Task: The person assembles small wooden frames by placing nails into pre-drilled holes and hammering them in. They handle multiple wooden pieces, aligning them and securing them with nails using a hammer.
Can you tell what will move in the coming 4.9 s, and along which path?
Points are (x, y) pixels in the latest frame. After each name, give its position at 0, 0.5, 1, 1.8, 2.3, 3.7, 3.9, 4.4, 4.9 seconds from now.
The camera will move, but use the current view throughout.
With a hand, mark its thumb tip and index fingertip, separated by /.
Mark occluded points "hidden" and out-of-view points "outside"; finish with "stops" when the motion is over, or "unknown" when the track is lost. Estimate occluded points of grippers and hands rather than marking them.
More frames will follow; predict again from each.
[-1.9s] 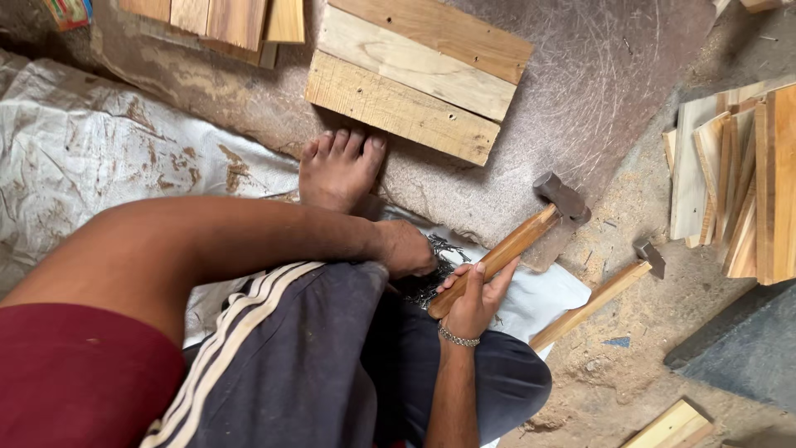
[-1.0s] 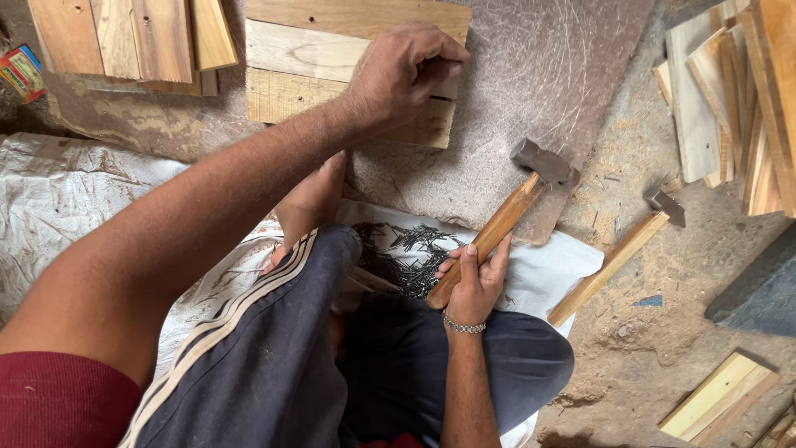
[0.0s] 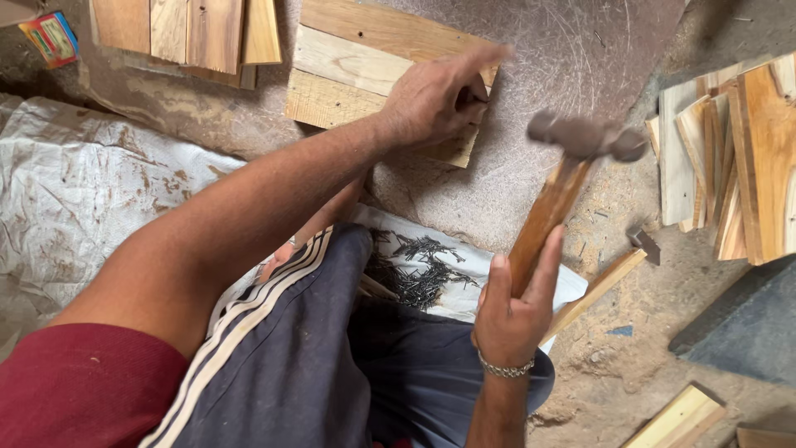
ball-peen hammer with wooden handle: (556, 199) (584, 151) (674, 175) (726, 305) (493, 213) (494, 239) (495, 237) (507, 235) (431, 169)
left hand: (478, 104)/(503, 53) (482, 108)/(502, 25) (464, 84)/(486, 9) (461, 73)/(485, 22) (426, 50)/outside (436, 237)/(444, 229) (440, 166)/(438, 160) (388, 32)/(389, 22) (386, 32)/(386, 18)
right hand: (505, 260)/(561, 230) (508, 226)/(573, 193) (580, 237)/(663, 215) (618, 292)/(742, 333) (457, 270)/(499, 249) (466, 259)/(502, 241) (466, 259)/(501, 239) (462, 262)/(510, 238) (421, 225)/(446, 186)

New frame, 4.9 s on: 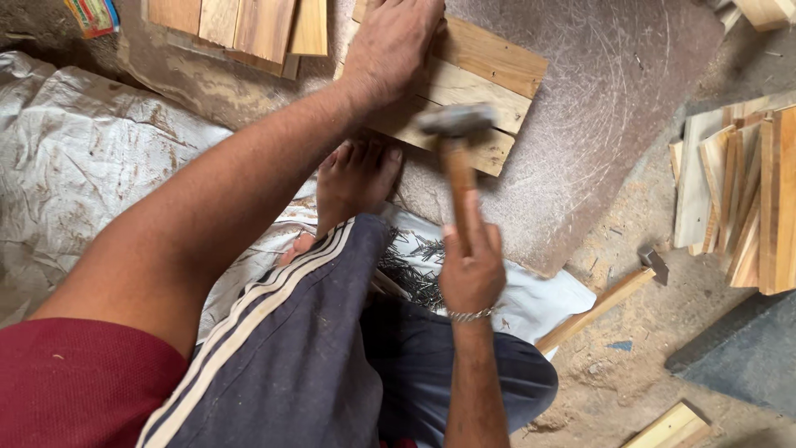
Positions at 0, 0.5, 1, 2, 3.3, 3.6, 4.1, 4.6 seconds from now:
ball-peen hammer with wooden handle: (460, 174) (480, 169) (462, 161) (490, 209) (588, 239) (508, 262) (505, 263) (482, 260)
right hand: (445, 228)/(474, 192) (450, 218)/(492, 181) (443, 220)/(484, 181) (454, 235)/(502, 205) (529, 250)/(534, 254) (477, 274)/(473, 278) (466, 270)/(494, 268) (446, 170)/(442, 157)

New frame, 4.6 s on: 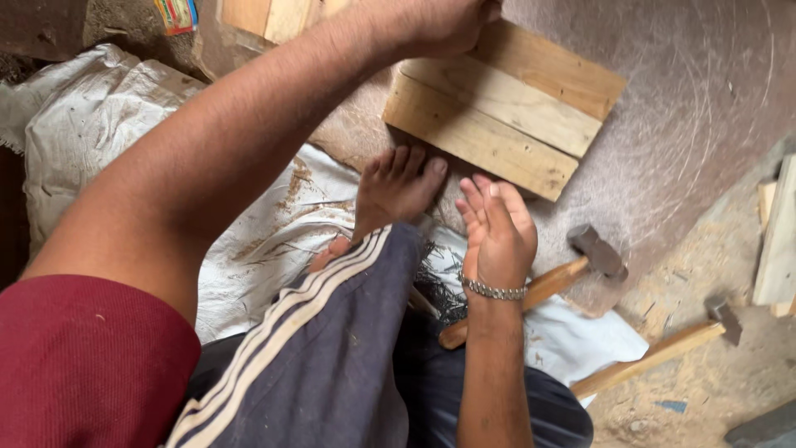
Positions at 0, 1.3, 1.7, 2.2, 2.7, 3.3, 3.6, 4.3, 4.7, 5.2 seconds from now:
ball-peen hammer with wooden handle: (545, 286) (545, 286) (545, 286) (545, 286) (545, 286) (545, 286) (539, 287) (567, 155) (565, 115) (530, 99)
wooden box with three-slat faces: (500, 103) (510, 123) (513, 136) (516, 145) (499, 131) (512, 138) stops
left hand: (492, 3)/(485, 13) (467, 51)/(453, 53) (443, 46)/(436, 54) (573, 95)/(583, 89) (483, 3)/outside (530, 55)/(536, 42) (526, 51)/(535, 41) (534, 60)/outside (534, 58)/outside (503, 33)/outside
right hand: (495, 189)/(492, 174) (524, 217)/(567, 208) (578, 210)/(615, 195) (600, 137)/(606, 124) (567, 111)/(573, 95) (594, 175)/(640, 156) (512, 300)/(522, 297) (539, 238)/(597, 199) (543, 195)/(594, 143) (546, 177)/(590, 133)

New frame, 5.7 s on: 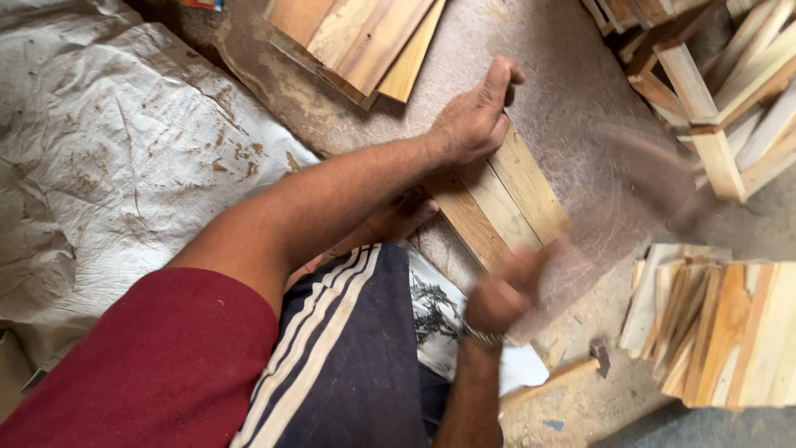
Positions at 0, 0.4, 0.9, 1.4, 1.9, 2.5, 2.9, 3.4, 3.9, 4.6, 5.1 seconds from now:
ball-peen hammer with wooden handle: (603, 218) (541, 256) (508, 309) (533, 317) (544, 320) (531, 261) (575, 272) (542, 278) (476, 327) (453, 337) (451, 308)
wooden box with three-slat faces: (494, 194) (494, 194) (494, 188) (536, 191) (577, 217) (586, 218) (583, 212) (583, 201) (537, 156) (553, 171) (540, 191)
left hand: (499, 98)/(517, 70) (498, 103)/(514, 68) (495, 146)/(485, 105) (451, 163)/(495, 106) (525, 213)/(518, 178) (529, 213)/(532, 181) (532, 213)/(527, 179) (530, 203)/(528, 165) (485, 120)/(496, 143) (459, 249)/(505, 233) (562, 194)/(577, 154)
right hand: (516, 243)/(569, 225) (497, 289)/(552, 278) (474, 319)/(518, 315) (490, 329)/(539, 326) (482, 361)/(543, 353) (493, 324)/(542, 298) (498, 310)/(541, 291) (488, 318)/(547, 299) (455, 338)/(493, 325) (426, 353)/(458, 337) (432, 322)/(460, 304)

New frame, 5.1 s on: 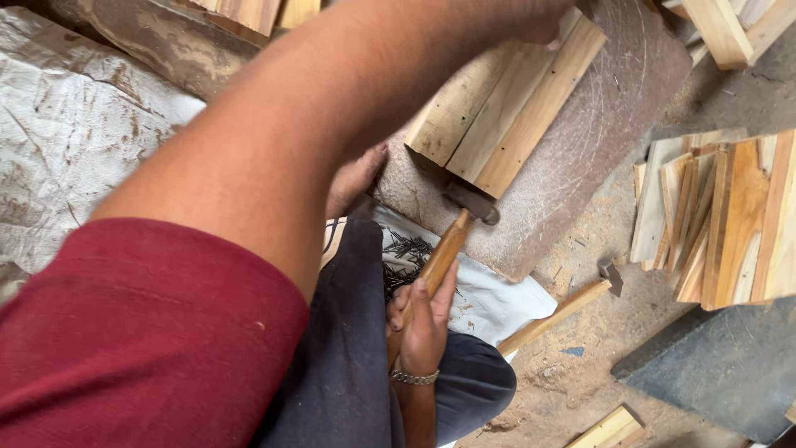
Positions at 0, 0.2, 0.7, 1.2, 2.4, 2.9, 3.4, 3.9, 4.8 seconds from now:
ball-peen hammer with wooden handle: (440, 261) (452, 259) (493, 248) (430, 282) (535, 225) (486, 281) (475, 271) stops
wooden box with three-slat faces: (504, 106) (486, 88) (437, 108) (448, 113) (460, 89) (587, 71) (535, 172) (500, 194) hidden
left hand: (538, 107)/(548, 54) (499, 71)/(487, 32) (400, 56)/(380, 40) (466, 141)/(487, 63) (489, 99)/(477, 83) (569, 67)/(568, 8) (493, 135)/(514, 116) (463, 116)/(494, 151) (394, 211)/(389, 143)
right hand: (424, 281)/(454, 255) (434, 283)/(466, 257) (479, 263)/(511, 240) (410, 311)/(444, 283) (484, 274)/(545, 247) (461, 290)/(500, 274) (541, 333)/(510, 276) (438, 330)/(481, 282) unknown

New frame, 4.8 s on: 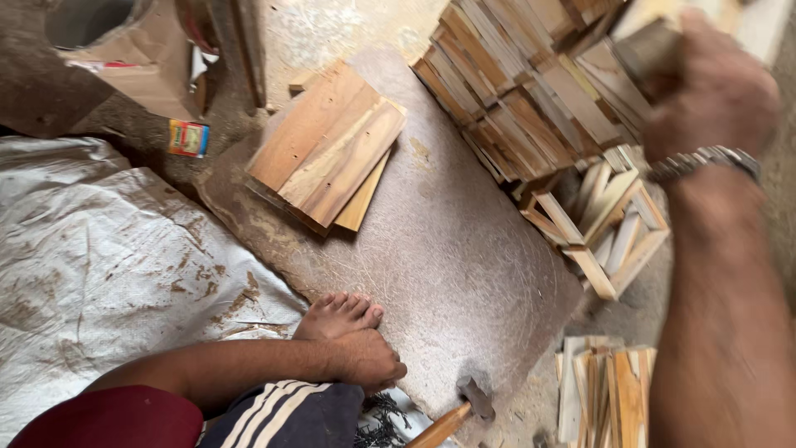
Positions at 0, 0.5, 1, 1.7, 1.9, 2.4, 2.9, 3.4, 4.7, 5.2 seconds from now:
wooden box with three-slat faces: (703, 44) (701, 61) hidden hidden hidden hidden hidden hidden hidden hidden
open rectangular wooden frame: (550, 187) (550, 187) (550, 187) (556, 200) (521, 243) (454, 290) (469, 300) (431, 298) (452, 271) (431, 275)
left hand: (369, 373)/(372, 312) (369, 367)/(368, 313) (420, 352)/(400, 341) (522, 226)/(518, 222) (479, 283)/(470, 277) (394, 332)/(392, 326) (427, 351)/(419, 345) (402, 245)/(398, 256) (434, 343)/(459, 336) (408, 240)/(418, 223)
right hand: (680, 75)/(674, 54) (602, 163)/(659, 124) outside outside outside outside outside outside stops

